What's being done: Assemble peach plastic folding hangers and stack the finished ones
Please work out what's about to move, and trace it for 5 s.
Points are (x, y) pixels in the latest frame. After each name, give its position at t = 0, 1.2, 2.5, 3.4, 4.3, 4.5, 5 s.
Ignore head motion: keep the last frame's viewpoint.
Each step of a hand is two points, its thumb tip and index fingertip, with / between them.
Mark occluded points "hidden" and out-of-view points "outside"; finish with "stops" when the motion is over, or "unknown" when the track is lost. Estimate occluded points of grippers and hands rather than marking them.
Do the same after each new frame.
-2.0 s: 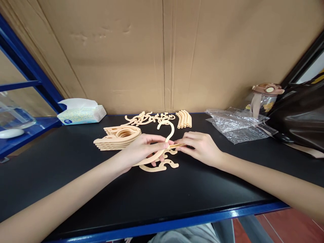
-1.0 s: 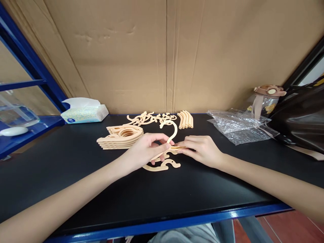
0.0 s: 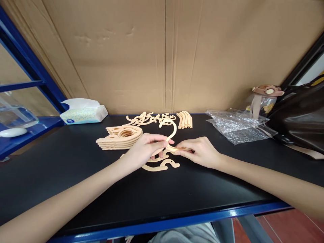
peach folding hanger body with hook: (169, 146) (169, 146) (174, 143) (185, 145) (190, 142) (191, 144) (192, 147)
left hand: (172, 143)/(174, 144) (168, 144)/(165, 158) (169, 152)/(165, 154) (176, 162)/(169, 154) (172, 159)/(176, 158) (172, 165)/(179, 164) (181, 170)/(188, 162)
right hand: (176, 153)/(176, 151) (176, 153)/(181, 152) (182, 146)/(176, 140) (184, 143)/(186, 145) (185, 136)/(191, 141) (186, 138)/(187, 138) (187, 139)/(188, 143)

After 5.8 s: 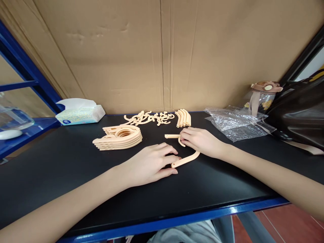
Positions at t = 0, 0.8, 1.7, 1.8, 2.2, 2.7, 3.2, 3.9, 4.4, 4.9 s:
peach folding hanger body with hook: (190, 147) (191, 148) (189, 148) (187, 149) (186, 146) (187, 142) (190, 137) (193, 134) stops
peach notched hanger extension piece: (171, 151) (171, 151) (171, 151) (171, 151) (171, 151) (171, 151) (171, 151) (158, 152) (159, 153) (159, 155)
left hand: (177, 172)/(178, 166) (174, 165)/(181, 163) (173, 166)/(172, 168) (173, 166)/(172, 168) (170, 162)/(171, 163) (168, 159)/(170, 154) (150, 142)/(158, 143) (160, 151)/(156, 152) (158, 151)/(157, 152) (159, 152)/(162, 150)
right hand: (181, 141)/(184, 144) (185, 140)/(186, 141) (185, 138)/(184, 143) (183, 147)/(182, 150) (176, 163)/(181, 158) (175, 157)/(179, 155) (177, 152)/(179, 151) (178, 152)/(180, 151) (182, 150)/(176, 150) (181, 150)/(176, 151)

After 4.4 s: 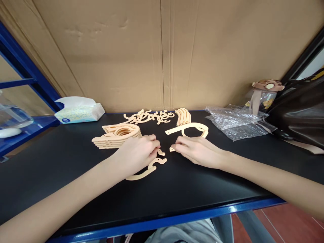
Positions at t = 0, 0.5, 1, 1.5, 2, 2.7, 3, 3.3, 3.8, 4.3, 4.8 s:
peach notched hanger extension piece: (158, 152) (158, 155) (158, 154) (163, 144) (167, 146) (166, 148) (164, 151) stops
left hand: (157, 150)/(157, 151) (158, 151)/(161, 149) (155, 151)/(159, 151) (159, 145)/(161, 149) (165, 149)/(163, 153) (166, 149)/(160, 156) (168, 157)/(159, 156) (169, 158)/(159, 160) stops
right hand: (182, 149)/(176, 149) (181, 149)/(176, 150) (181, 149)/(175, 149) (179, 150)/(175, 150) (178, 151)/(177, 151) (177, 154)/(174, 152) (177, 154)/(175, 152) (178, 156)/(174, 153) stops

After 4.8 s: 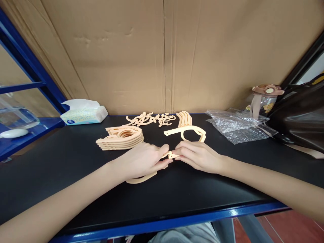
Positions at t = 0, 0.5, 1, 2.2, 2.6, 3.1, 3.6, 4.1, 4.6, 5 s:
peach folding hanger body with hook: (191, 136) (195, 136) (194, 137) (192, 138) (192, 138) (192, 139) (190, 140) (189, 141) (189, 142) (187, 145)
right hand: (179, 159)/(176, 156) (178, 157)/(177, 155) (178, 159)/(178, 157) (178, 160)/(177, 158) (179, 160)/(178, 157) (179, 160)/(176, 157) (178, 160)/(175, 159) (178, 161)/(177, 159) (178, 162)/(180, 162) (178, 166)/(182, 162)

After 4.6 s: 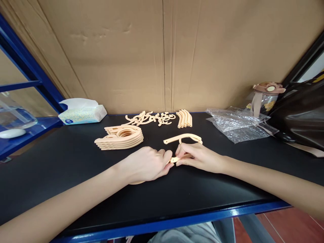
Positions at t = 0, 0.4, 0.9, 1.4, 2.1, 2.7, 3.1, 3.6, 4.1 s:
peach notched hanger extension piece: hidden hidden hidden hidden hidden hidden (168, 137) (170, 137) (173, 142)
left hand: (170, 163)/(162, 163) (171, 165)/(164, 164) (173, 162)/(165, 164) (173, 157)/(168, 162) (170, 152)/(167, 152) (163, 154)/(166, 157) (162, 152)/(167, 155) (161, 155)/(168, 157) (169, 168)/(172, 163)
right hand: (179, 162)/(181, 162) (179, 166)/(183, 161) (178, 163)/(180, 162) (179, 163)/(176, 159) (186, 140)/(189, 142) (185, 133)/(183, 132) (185, 133)/(182, 131) (185, 131)/(182, 128) (187, 133)/(183, 126)

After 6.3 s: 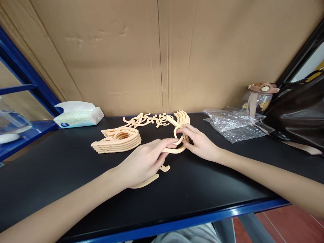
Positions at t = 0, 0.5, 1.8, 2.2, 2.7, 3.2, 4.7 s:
peach folding hanger body with hook: (179, 139) (171, 143) (160, 143) (158, 141) (163, 144) (163, 146) (159, 157)
peach notched hanger extension piece: (177, 142) (166, 135) (157, 129) (155, 128) (158, 126) (157, 126) (165, 145)
peach notched hanger extension piece: (151, 178) (151, 178) (151, 178) (151, 177) (175, 155) (175, 146) (176, 140)
left hand: (166, 153)/(179, 142) (163, 138)/(162, 120) (162, 134)/(162, 132) (158, 132)/(158, 133) (162, 133)/(162, 134) (162, 133)/(161, 128) (159, 147)/(164, 143)
right hand: (185, 140)/(176, 136) (179, 150)/(175, 148) (175, 177)/(163, 168) (176, 187)/(159, 173) (175, 161)/(178, 156) (181, 146)/(180, 149) (182, 136)/(185, 143)

